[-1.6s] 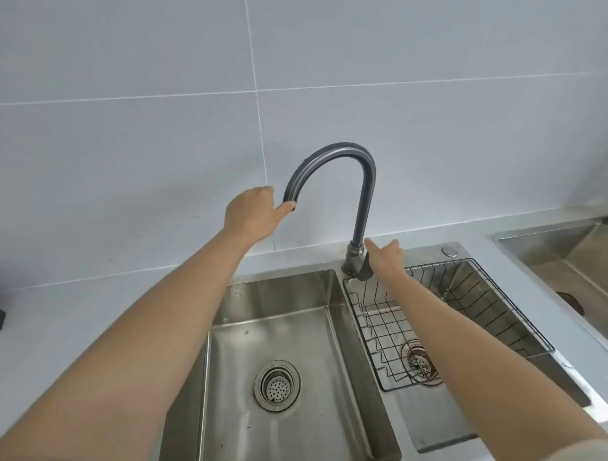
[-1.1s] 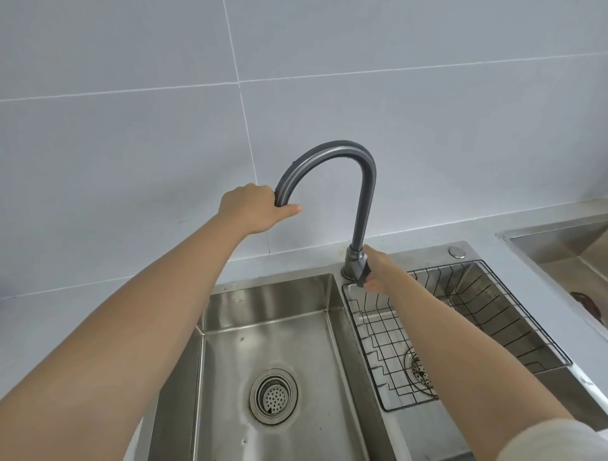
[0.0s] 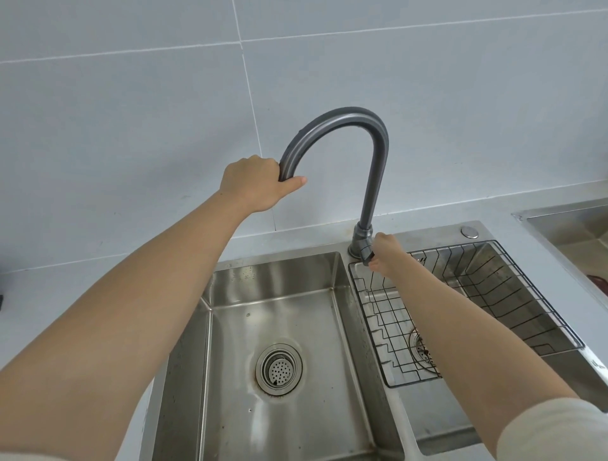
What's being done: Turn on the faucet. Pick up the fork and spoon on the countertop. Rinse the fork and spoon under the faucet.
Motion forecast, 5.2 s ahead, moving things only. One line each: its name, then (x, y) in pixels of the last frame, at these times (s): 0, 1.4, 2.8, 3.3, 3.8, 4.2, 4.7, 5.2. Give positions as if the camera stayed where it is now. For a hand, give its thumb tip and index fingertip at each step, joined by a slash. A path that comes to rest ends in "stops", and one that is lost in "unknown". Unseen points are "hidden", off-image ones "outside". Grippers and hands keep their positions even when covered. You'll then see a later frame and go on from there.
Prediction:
dark gray faucet lever handle: (367, 254) (367, 249) hidden hidden (381, 254) stops
twisted metal fork-spoon stirrer: hidden hidden (86, 413) (92, 412) (108, 387) (205, 344) (271, 320) (273, 306)
left hand: (306, 176)/(269, 191) (290, 189)/(259, 171) (70, 443)/(66, 440) (62, 446)/(75, 436) (85, 408)/(99, 402) (191, 354)/(200, 364) (254, 343)/(266, 351) (257, 327)/(269, 334)
right hand: (376, 244)/(372, 248) (358, 237)/(371, 245) (115, 370)/(101, 365) (111, 367)/(102, 375) (129, 336)/(115, 340) (254, 330)/(230, 324) (307, 259)/(309, 255) (290, 237)/(282, 247)

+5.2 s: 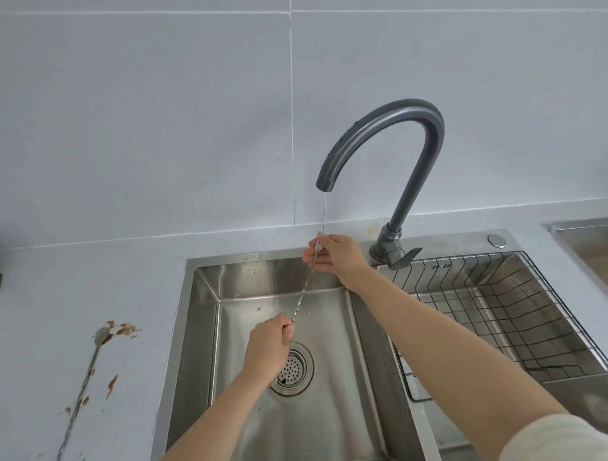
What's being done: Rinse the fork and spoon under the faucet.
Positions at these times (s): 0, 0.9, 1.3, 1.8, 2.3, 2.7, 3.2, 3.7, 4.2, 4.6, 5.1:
twisted metal fork-spoon stirrer: (297, 306) (297, 293) (295, 293) (269, 267) (266, 247) (260, 245) (277, 241) (301, 234) (289, 241) (283, 241) (293, 233)
left hand: (278, 326)/(290, 335) (286, 309)/(294, 319) (282, 305)/(292, 314) (252, 272)/(254, 279) (251, 241)/(253, 245) (242, 241)/(242, 245) (258, 237)/(254, 244) (282, 227)/(278, 234) (269, 238)/(267, 242) (260, 236)/(260, 242) (252, 237)/(258, 242)
right hand: (319, 234)/(310, 245) (308, 232)/(307, 231) (311, 235)/(309, 237) (320, 224)/(315, 232) (341, 219)/(325, 227) (317, 228)/(314, 231) (325, 222)/(314, 231) (322, 225)/(321, 228) (310, 232)/(310, 232) (304, 237)/(303, 240) (322, 230)/(316, 223)

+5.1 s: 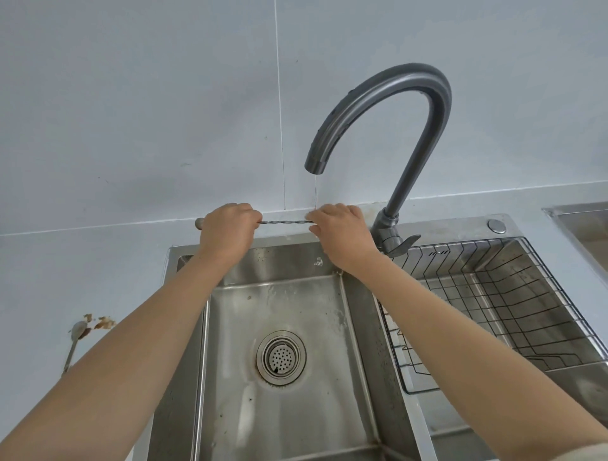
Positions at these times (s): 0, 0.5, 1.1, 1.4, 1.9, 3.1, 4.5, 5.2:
twisted metal fork-spoon stirrer: (282, 222) (288, 210) (310, 218) (316, 220) (323, 221) (325, 223) (332, 239) (336, 247)
left hand: (238, 227)/(244, 232) (297, 219)/(290, 224) (320, 211)/(337, 225) (331, 216)/(330, 219) (325, 215)/(337, 220) (317, 206)/(321, 207) (315, 205)/(324, 215) (320, 202)/(325, 213)
right hand: (314, 219)/(307, 211) (311, 209)/(324, 226) (344, 223)/(337, 228) (348, 224)/(343, 229) (348, 229)/(347, 243) (346, 234)/(336, 244) (340, 244)/(341, 255) (336, 247)/(333, 253)

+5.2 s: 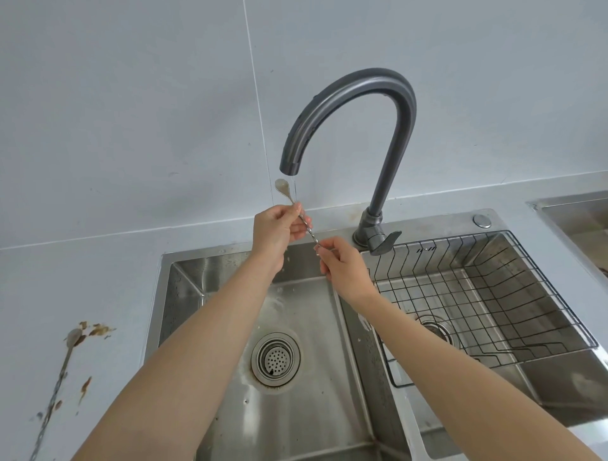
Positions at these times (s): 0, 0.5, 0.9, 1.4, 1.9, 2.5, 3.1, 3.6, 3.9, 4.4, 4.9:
twisted metal fork-spoon stirrer: (318, 245) (323, 262) (325, 274) (326, 276) (324, 277) (327, 281) (323, 276) (322, 276) (317, 279) (319, 266) (318, 256)
left hand: (301, 203)/(306, 213) (299, 210)/(305, 222) (302, 218)/(301, 224) (304, 225)/(305, 222) (290, 212)/(301, 221) (299, 205)/(301, 220) (303, 215)/(303, 224) (306, 222)/(301, 220) (280, 197)/(294, 217) (300, 207)/(309, 227) (310, 225)/(309, 220)
right hand: (319, 246)/(315, 251) (327, 266)/(321, 270) (326, 277)/(320, 281) (329, 279)/(321, 281) (326, 279)/(319, 282) (331, 284)/(320, 289) (324, 279)/(314, 283) (324, 277)/(313, 281) (318, 277)/(308, 282) (320, 265)/(310, 270) (320, 254)/(309, 259)

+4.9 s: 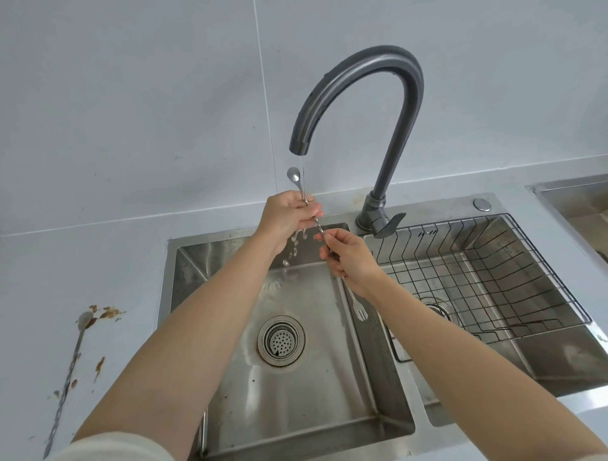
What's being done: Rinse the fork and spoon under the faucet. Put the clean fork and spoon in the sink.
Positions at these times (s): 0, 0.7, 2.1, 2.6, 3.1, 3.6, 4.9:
twisted metal fork-spoon stirrer: (325, 238) (310, 203) (277, 229) (320, 290) (329, 339) (334, 354) hidden
left hand: (317, 207)/(316, 201) (305, 190)/(311, 193) (285, 252)/(281, 236) (317, 310)/(311, 323) (332, 364)/(331, 364) (332, 369)/(332, 369) (33, 415)/(44, 414)
right hand: (326, 235)/(316, 240) (313, 204)/(309, 210) (292, 228)/(289, 229) (326, 272)/(326, 271) (331, 332)/(333, 333) (335, 347)/(338, 350) (76, 356)/(83, 336)

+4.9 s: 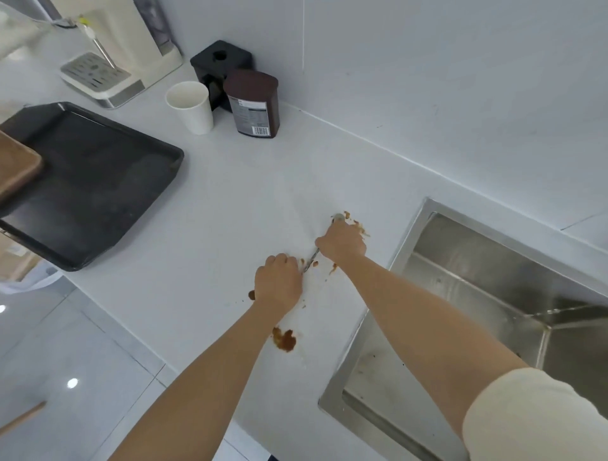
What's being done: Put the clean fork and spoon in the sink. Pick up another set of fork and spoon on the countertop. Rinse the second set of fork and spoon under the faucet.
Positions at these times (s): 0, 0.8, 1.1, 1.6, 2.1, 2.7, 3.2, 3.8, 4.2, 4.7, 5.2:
twisted metal fork-spoon stirrer: (306, 268) (327, 268) (425, 278) (556, 344) (607, 304) (589, 263) (590, 277) (575, 265) (595, 255) (603, 257) outside
left hand: (291, 266)/(289, 268) (318, 265)/(316, 276) (412, 281)/(408, 287) (524, 335)/(516, 344) (556, 282)/(542, 297) (549, 245)/(536, 252) (550, 266)/(534, 267) (548, 249)/(539, 248) (553, 233)/(545, 239) (559, 236)/(550, 243) (575, 241)/(563, 244)
right hand: (329, 245)/(333, 232) (345, 230)/(354, 235) (451, 248)/(450, 255) outside outside outside outside outside outside outside outside

